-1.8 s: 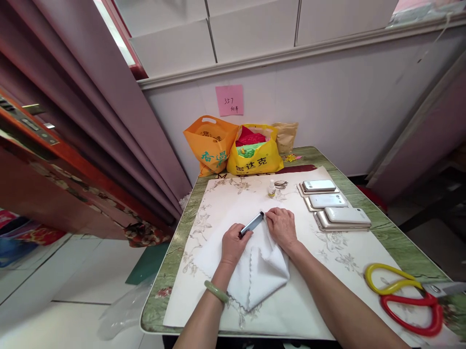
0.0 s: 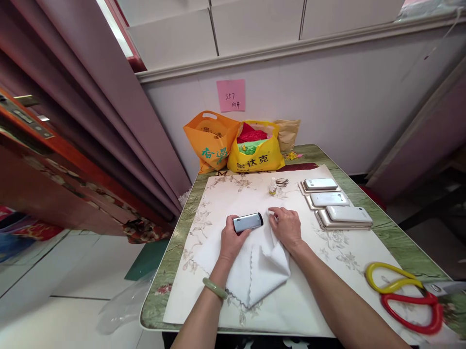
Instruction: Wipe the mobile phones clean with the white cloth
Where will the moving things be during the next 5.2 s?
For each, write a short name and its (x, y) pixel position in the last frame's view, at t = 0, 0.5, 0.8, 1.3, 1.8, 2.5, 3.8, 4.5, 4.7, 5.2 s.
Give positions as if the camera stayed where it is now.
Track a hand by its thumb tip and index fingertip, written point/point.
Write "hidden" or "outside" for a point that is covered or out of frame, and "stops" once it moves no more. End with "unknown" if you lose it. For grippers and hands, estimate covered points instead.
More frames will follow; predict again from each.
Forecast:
right hand: (272, 216)/(268, 212) (262, 215)/(264, 215) (262, 215)/(264, 216) (266, 218)/(265, 214) (271, 215)/(268, 213) (263, 223)/(255, 212) (273, 218)/(271, 216) (251, 223)/(245, 221) (242, 230)/(235, 225) (251, 228)/(246, 215)

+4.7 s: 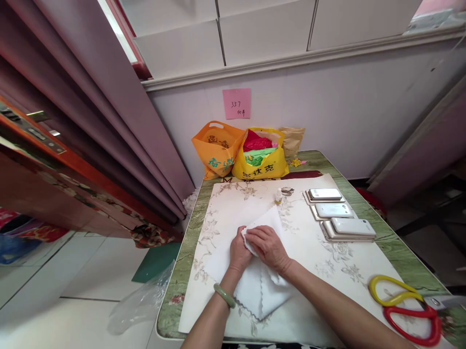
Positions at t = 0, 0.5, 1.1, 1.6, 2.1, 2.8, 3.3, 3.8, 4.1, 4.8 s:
left hand: (253, 241)/(248, 230) (255, 241)/(250, 231) (257, 241)/(250, 232) (257, 241)/(250, 231) (255, 242)/(249, 234) (257, 241)/(249, 232) (257, 240)/(249, 231) (260, 240)/(251, 231) (259, 238)/(254, 238) (255, 237)/(255, 233)
right hand: (252, 243)/(245, 237) (260, 241)/(256, 227) (257, 242)/(258, 225) (260, 240)/(263, 223) (249, 250)/(248, 231) (260, 241)/(266, 223) (259, 244)/(262, 225) (267, 237)/(267, 221) (275, 231)/(269, 220) (273, 236)/(263, 221)

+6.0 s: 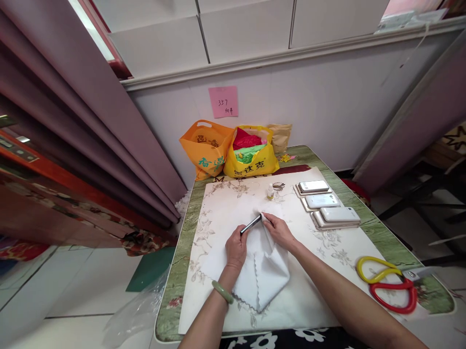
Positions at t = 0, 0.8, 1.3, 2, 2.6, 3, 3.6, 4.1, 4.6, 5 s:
small black and blue mobile phone: (250, 224) (244, 221) (248, 234) (249, 230) (248, 232) (248, 234) (248, 234) (247, 231) stops
left hand: (246, 231)/(247, 228) (245, 227)/(242, 222) (250, 234)/(252, 227) (249, 233)/(250, 225) (249, 233)/(251, 231) (249, 234)/(252, 228) (249, 233)/(251, 225) (250, 234)/(253, 240) (247, 232)/(249, 222) (251, 233)/(250, 227)
right hand: (266, 222)/(259, 215) (273, 218)/(269, 216) (259, 235)/(249, 224) (260, 233)/(249, 221) (254, 240)/(242, 231) (255, 228)/(251, 227) (251, 227)/(254, 221) (246, 233)/(247, 232) (264, 214)/(264, 216) (267, 212)/(266, 210)

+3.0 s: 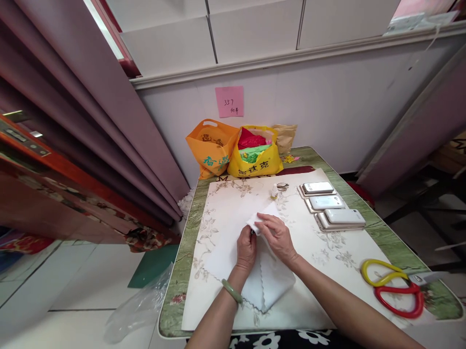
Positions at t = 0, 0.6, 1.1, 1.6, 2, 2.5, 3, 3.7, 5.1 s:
small black and blue mobile phone: (252, 233) (251, 233) (251, 230) (251, 227) (253, 228) (253, 232) (252, 235) (263, 233) (259, 232)
left hand: (252, 233)/(256, 228) (252, 232)/(254, 224) (253, 233)/(256, 239) (251, 231)/(253, 222) (254, 232)/(253, 226) (255, 235)/(256, 230) (255, 235)/(257, 232) (262, 237)/(264, 227) (259, 236)/(261, 227)
right hand: (260, 227)/(255, 226) (255, 226)/(258, 220) (250, 232)/(251, 231) (269, 214)/(268, 215) (271, 211)/(270, 210) (256, 222)/(256, 226) (255, 226)/(254, 228) (285, 224)/(285, 227) (266, 221)/(268, 224)

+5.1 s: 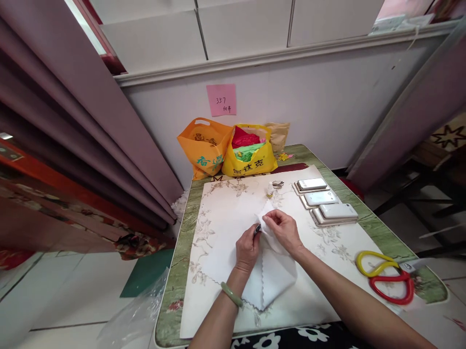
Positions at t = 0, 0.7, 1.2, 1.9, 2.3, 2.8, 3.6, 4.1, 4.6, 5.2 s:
small black and blue mobile phone: (257, 231) (251, 232) (248, 234) (250, 240) (247, 239) (248, 236) (249, 235) (278, 248) (307, 255) (326, 192)
white cloth with scalloped edges: (258, 258) (258, 259) (256, 262) (254, 267) (253, 263) (255, 261) (267, 256) (273, 258) stops
left hand: (257, 235)/(259, 226) (250, 226)/(253, 227) (241, 226)/(248, 220) (244, 229)/(251, 225) (241, 227)/(253, 229) (245, 229)/(248, 224) (247, 229)/(250, 224) (283, 245)/(280, 235) (302, 265)/(312, 251) (274, 255)/(270, 235)
right hand: (264, 220)/(265, 222) (261, 230)/(259, 228) (258, 244)/(256, 240) (248, 258)/(247, 231) (250, 266)/(244, 246) (272, 238)/(269, 233) (304, 295)/(290, 269) (318, 273)/(309, 261) (315, 252)/(311, 260) (334, 186)/(337, 192)

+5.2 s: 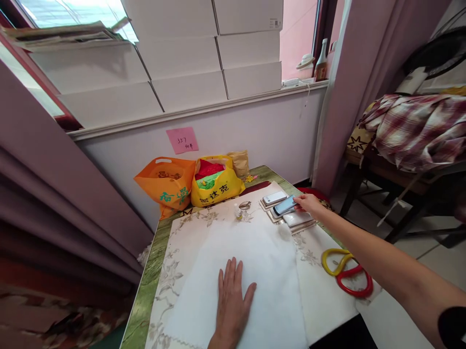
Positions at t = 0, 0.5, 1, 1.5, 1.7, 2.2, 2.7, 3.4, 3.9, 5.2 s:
white cloth with scalloped edges: (240, 284) (240, 284) (240, 284) (240, 289) (239, 288) (236, 297) (236, 291) stops
left hand: (249, 285)/(242, 262) (248, 286)/(243, 264) (252, 287)/(245, 263) (210, 286)/(201, 273) (189, 290)/(188, 291) (213, 278)/(208, 268) (232, 282)/(224, 264) (236, 277)/(239, 251) (221, 244)/(207, 211) (283, 218)/(279, 223)
right hand: (290, 197)/(295, 202) (295, 201)/(300, 205) (284, 245)/(282, 242) outside (264, 345)/(268, 344) (249, 318)/(244, 298) (245, 292)/(245, 261) (241, 263)/(238, 261) (245, 225)/(236, 195) (301, 210)/(313, 218)

